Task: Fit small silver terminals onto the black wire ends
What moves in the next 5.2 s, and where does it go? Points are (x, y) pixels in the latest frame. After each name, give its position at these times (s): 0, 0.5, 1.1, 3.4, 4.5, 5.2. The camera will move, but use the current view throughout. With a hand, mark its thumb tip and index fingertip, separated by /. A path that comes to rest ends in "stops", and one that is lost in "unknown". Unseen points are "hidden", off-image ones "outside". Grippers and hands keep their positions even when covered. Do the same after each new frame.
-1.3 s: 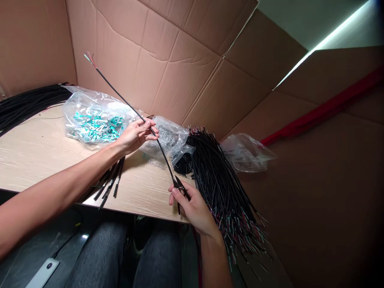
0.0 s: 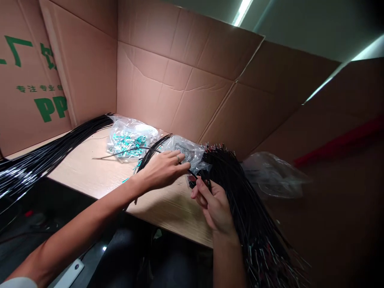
black wire with stripped ends: (146, 148) (153, 133) (149, 150) (142, 156) stops
small black thread snips: (206, 185) (216, 194) (215, 176) (200, 157) (197, 158) (194, 157)
left hand: (186, 170)/(185, 167) (186, 166)/(181, 165) (179, 159)/(180, 160) stops
right hand: (198, 179)/(192, 187) (204, 185)/(201, 197) (213, 172)/(209, 176) (189, 153)/(187, 156) stops

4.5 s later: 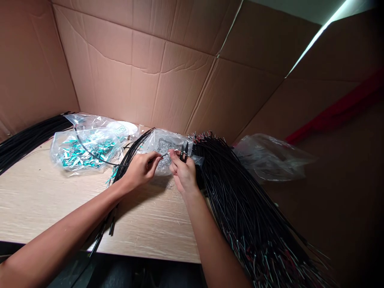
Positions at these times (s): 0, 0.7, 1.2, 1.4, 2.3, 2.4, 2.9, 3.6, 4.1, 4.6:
small black thread snips: (184, 153) (181, 153) (188, 155) (180, 156) (172, 160) (173, 160) (174, 159) (171, 161) stops
left hand: (161, 159)/(162, 162) (162, 158)/(162, 162) (162, 157)/(161, 164) (162, 156)/(159, 166) (159, 161)/(159, 163) (158, 163)/(159, 166) (157, 160)/(158, 161) (154, 161)/(152, 164) (153, 167)/(155, 166) (154, 153)/(153, 161)
right hand: (170, 149)/(170, 154) (171, 151)/(171, 152) (175, 151)/(174, 152) (165, 154)/(171, 151) (166, 156)/(165, 156) (166, 155)/(165, 156) (164, 156)/(164, 157) (164, 159)/(166, 165) (165, 159)/(167, 172) (163, 160)/(165, 164)

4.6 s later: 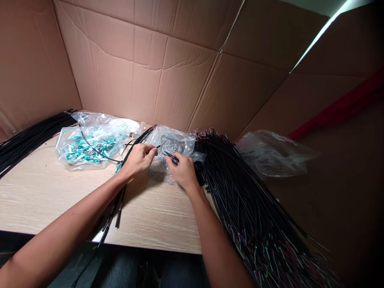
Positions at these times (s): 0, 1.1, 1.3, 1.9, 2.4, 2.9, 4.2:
small black thread snips: (173, 158) (176, 157) (173, 157) (181, 156) (176, 153) (179, 157) (175, 154)
left hand: (157, 150)/(157, 158) (159, 156)/(157, 164) (159, 155)/(155, 165) (155, 157)/(155, 161) (158, 160)/(157, 163) (156, 153)/(153, 160) (155, 151)/(152, 153)
right hand: (166, 156)/(168, 161) (169, 151)/(170, 163) (167, 153)/(171, 164) (174, 149)/(174, 162) (168, 152)/(167, 151) (172, 150)/(171, 159) (170, 150)/(169, 159)

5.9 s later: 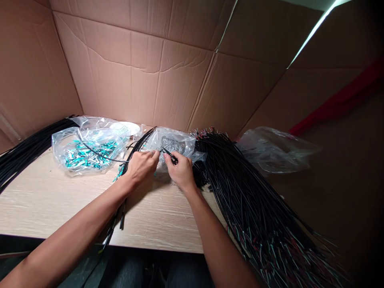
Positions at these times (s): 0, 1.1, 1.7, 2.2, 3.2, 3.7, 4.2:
black wire with stripped ends: (115, 161) (116, 166) (115, 171) (114, 172) (115, 172) (117, 171) (119, 168)
left hand: (156, 156)/(155, 159) (154, 154)/(153, 156) (160, 148)/(154, 157) (160, 150)/(154, 156) (161, 149)/(156, 156) (162, 153)/(157, 163) (163, 155)/(160, 163)

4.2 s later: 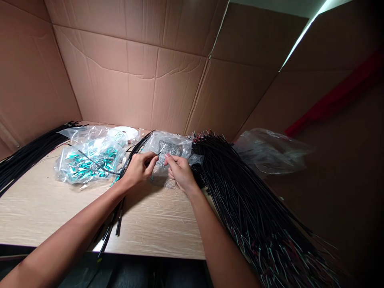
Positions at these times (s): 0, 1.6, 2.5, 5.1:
black wire with stripped ends: (115, 173) (113, 175) (111, 169) (118, 157)
left hand: (159, 159)/(157, 167) (158, 153)/(155, 163) (161, 159)/(157, 166) (157, 159)/(158, 159)

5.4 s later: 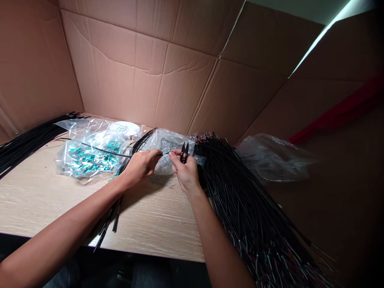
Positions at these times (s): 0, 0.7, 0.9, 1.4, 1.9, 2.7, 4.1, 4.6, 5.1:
black wire with stripped ends: (120, 155) (118, 155) (118, 156) (120, 157) (119, 158) (116, 158) (114, 155) (114, 154) (112, 152)
small black thread snips: (184, 154) (188, 153) (186, 153) (182, 154) (186, 154) (184, 154) hidden (171, 158) (169, 158)
left hand: (160, 158)/(162, 156) (158, 159)/(162, 159) (158, 159)/(162, 161) (161, 165)/(166, 166) (160, 160)/(169, 150) (167, 162)/(163, 163) (159, 152)/(159, 158) (159, 153)/(154, 161) (158, 152)/(158, 158)

